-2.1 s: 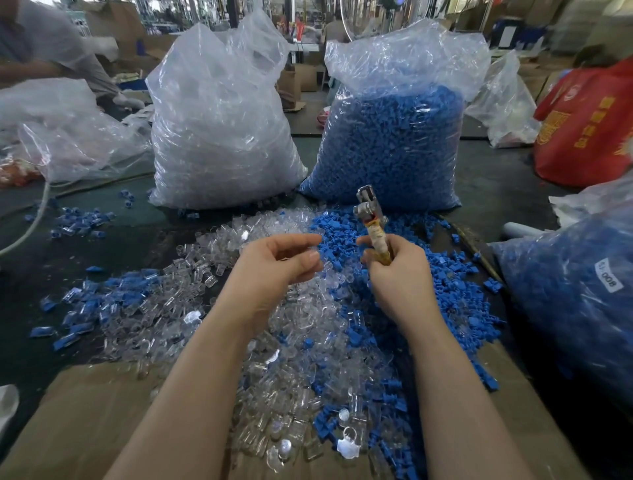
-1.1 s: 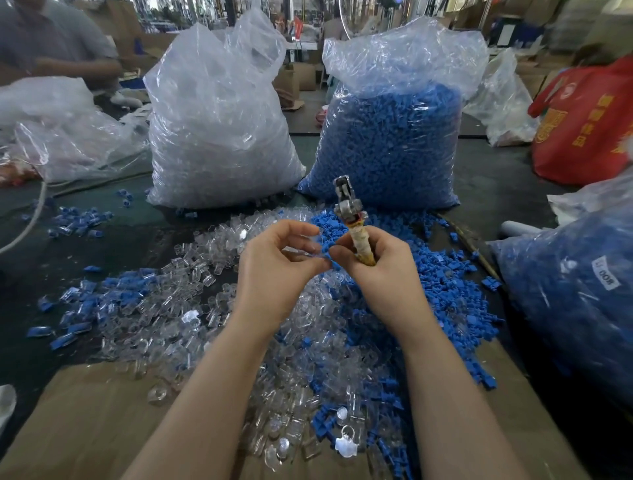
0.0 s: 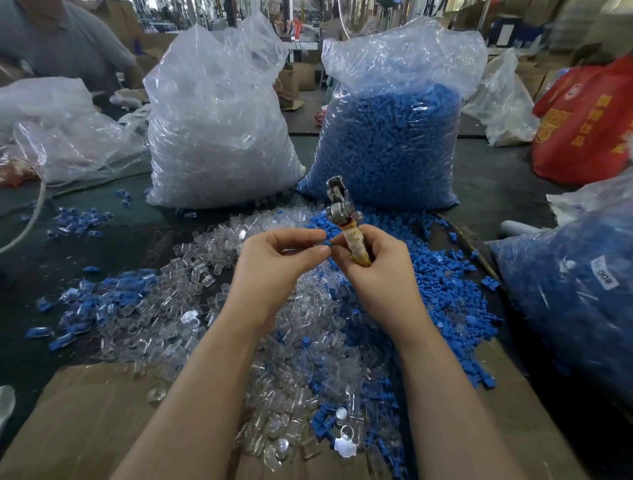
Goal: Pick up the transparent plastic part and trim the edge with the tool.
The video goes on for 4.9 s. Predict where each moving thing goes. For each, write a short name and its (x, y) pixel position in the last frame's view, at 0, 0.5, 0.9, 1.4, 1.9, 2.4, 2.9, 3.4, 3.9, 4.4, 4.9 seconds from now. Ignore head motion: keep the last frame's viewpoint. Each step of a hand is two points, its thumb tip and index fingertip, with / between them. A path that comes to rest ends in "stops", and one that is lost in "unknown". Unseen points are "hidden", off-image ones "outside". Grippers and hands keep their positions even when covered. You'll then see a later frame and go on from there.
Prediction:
metal pliers with taped handles: (346, 222) (342, 224) (347, 234) (336, 253) (337, 254) (335, 250) (364, 248) (363, 266) (362, 268) (358, 269) (363, 245)
small transparent plastic part: (324, 243) (319, 242) (306, 230) (302, 230) (303, 229) (280, 226) hidden hidden hidden hidden hidden
left hand: (327, 253)/(324, 236) (321, 250)/(319, 233) (311, 241)/(304, 220) (302, 239)/(297, 210) (303, 240)/(299, 212) (283, 236)/(283, 219) unknown
right hand: (329, 246)/(334, 251) (327, 248)/(331, 254) (338, 264)/(341, 260) (331, 282)/(337, 272) (347, 283)/(342, 277) (341, 275)/(350, 273) (373, 263)/(376, 259) (381, 285)/(386, 284) (378, 287)/(385, 283) (375, 287)/(379, 283) (371, 264)/(382, 262)

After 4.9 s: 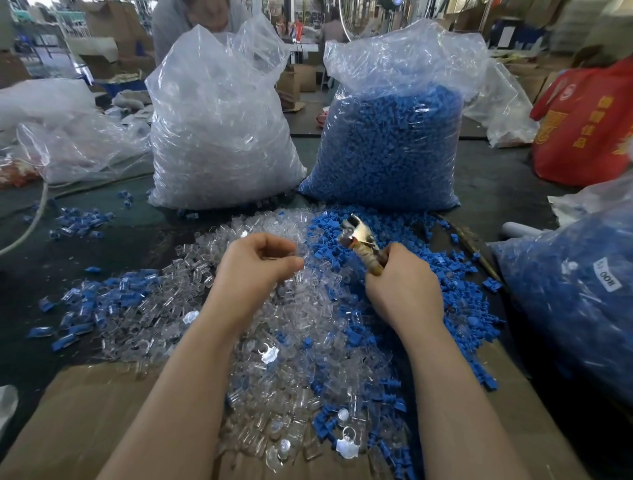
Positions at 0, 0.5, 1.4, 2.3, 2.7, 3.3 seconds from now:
metal pliers with taped handles: (364, 246) (363, 222) (344, 226) (348, 221) (343, 224) (339, 247)
small transparent plastic part: (299, 253) (311, 250) (319, 251) (316, 237) (316, 239) (303, 228)
left hand: (302, 265)/(295, 251) (313, 261)/(313, 244) (330, 263)/(324, 245) (319, 250)/(312, 232) (322, 251)/(314, 233) (306, 239)/(296, 223)
right hand: (371, 265)/(383, 264) (345, 243)/(347, 246) (332, 252)/(333, 254) (331, 245)/(332, 246) (327, 245)/(334, 254) (331, 270)/(344, 273)

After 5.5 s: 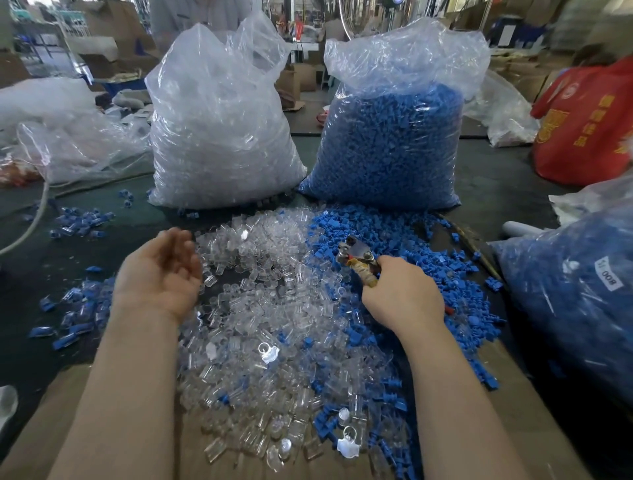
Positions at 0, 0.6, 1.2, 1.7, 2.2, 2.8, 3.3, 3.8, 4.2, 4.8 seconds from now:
metal pliers with taped handles: (360, 263) (364, 266) (365, 253) (365, 241) (379, 220) (369, 215) (368, 215) (360, 218) (355, 220) (351, 237)
small transparent plastic part: hidden hidden hidden hidden (311, 247) (324, 234) (328, 235) (328, 234) (322, 234) (313, 231)
left hand: (167, 233)/(173, 231) (276, 282)/(277, 286) (279, 288)/(278, 291) (275, 288)/(278, 290) (310, 258)/(314, 240) (323, 242)/(326, 233) (324, 242)/(330, 231) (337, 243)/(333, 226) (329, 245)/(324, 225) (320, 243)/(307, 222)
right hand: (370, 282)/(378, 282) (378, 288)/(384, 280) (376, 274)/(384, 277) (368, 257)/(375, 258) (362, 238)/(369, 243) (341, 237)/(343, 239) (337, 235)/(341, 236) (335, 238)/(338, 241) (336, 239)/(337, 239) (344, 265)/(341, 259)

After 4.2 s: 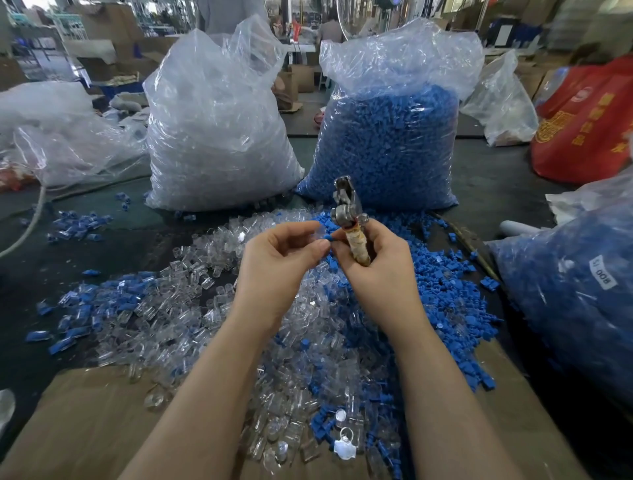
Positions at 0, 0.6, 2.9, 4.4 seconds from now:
metal pliers with taped handles: (351, 222) (347, 239) (366, 263) (349, 235)
left hand: (326, 247)/(320, 227) (317, 245)/(303, 224) (129, 240)/(135, 234) (332, 263)/(335, 245)
right hand: (332, 241)/(333, 240) (340, 266)/(337, 260) (376, 282)/(384, 284) (333, 259)/(334, 252)

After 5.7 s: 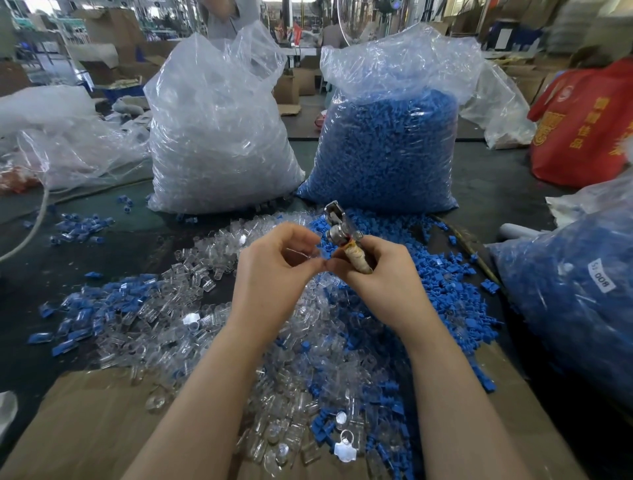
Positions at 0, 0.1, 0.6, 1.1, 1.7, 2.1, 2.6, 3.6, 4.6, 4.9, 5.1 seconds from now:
metal pliers with taped handles: (345, 239) (347, 239) (375, 222) (368, 221) (362, 224) (358, 224) (358, 224) (356, 224) (347, 231) (325, 257) (327, 256)
small transparent plastic part: (314, 254) (318, 254) (325, 247) (326, 244) (329, 242) (328, 241) (329, 240) (323, 236) (313, 243) (295, 260) (297, 246)
left hand: (327, 259)/(321, 245) (328, 263)/(326, 245) (320, 250)/(322, 240) (316, 244)/(330, 244) (327, 251)/(333, 236) (327, 250)/(330, 228) (332, 249)/(331, 230) (330, 247)/(324, 233) (320, 252)/(316, 243) (292, 261)/(294, 257) (298, 254)/(296, 246)
right hand: (326, 262)/(333, 258) (329, 259)/(334, 259) (349, 240)/(352, 243) (340, 239)/(344, 242) (338, 240)/(341, 241) (336, 239)/(341, 245) (336, 240)/(340, 246) (335, 240)/(339, 246) (333, 251)/(335, 250) (331, 276)/(333, 275) (328, 273)/(335, 272)

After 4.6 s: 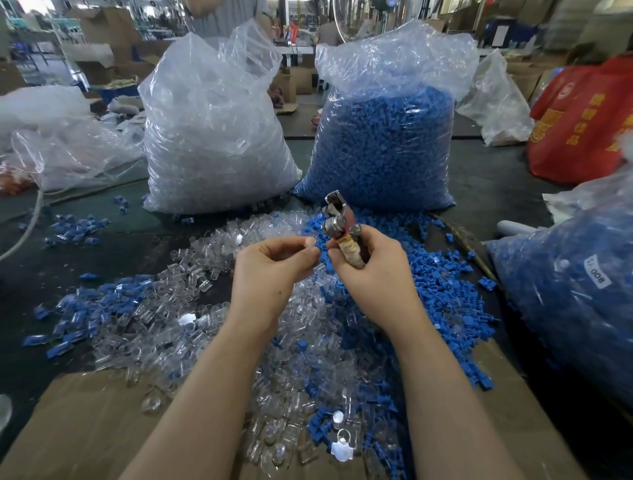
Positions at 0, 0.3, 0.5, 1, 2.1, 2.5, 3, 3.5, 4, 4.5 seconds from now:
metal pliers with taped handles: (343, 231) (322, 257) (323, 255) (308, 272) (312, 261) (337, 251) stops
small transparent plastic part: (310, 242) (291, 260) (293, 246) (277, 260) (288, 244) (301, 231) (303, 234) (304, 234) (304, 233) (255, 225)
left hand: (316, 252)/(313, 242) (288, 261)/(290, 257) (294, 254)/(292, 246) (270, 262)/(273, 257) (285, 250)/(288, 241) (305, 244)/(300, 222) (307, 245)/(300, 224) (309, 246)/(300, 224) (310, 245)/(303, 224) (253, 232)/(256, 225)
right hand: (330, 251)/(331, 249) (328, 275)/(330, 274) (325, 273)/(332, 272) (317, 286)/(318, 279) (327, 276)/(321, 258) (344, 272)/(350, 268) (341, 269)/(342, 269) (345, 276)/(340, 270) (346, 276)/(336, 267) (346, 275)/(348, 271)

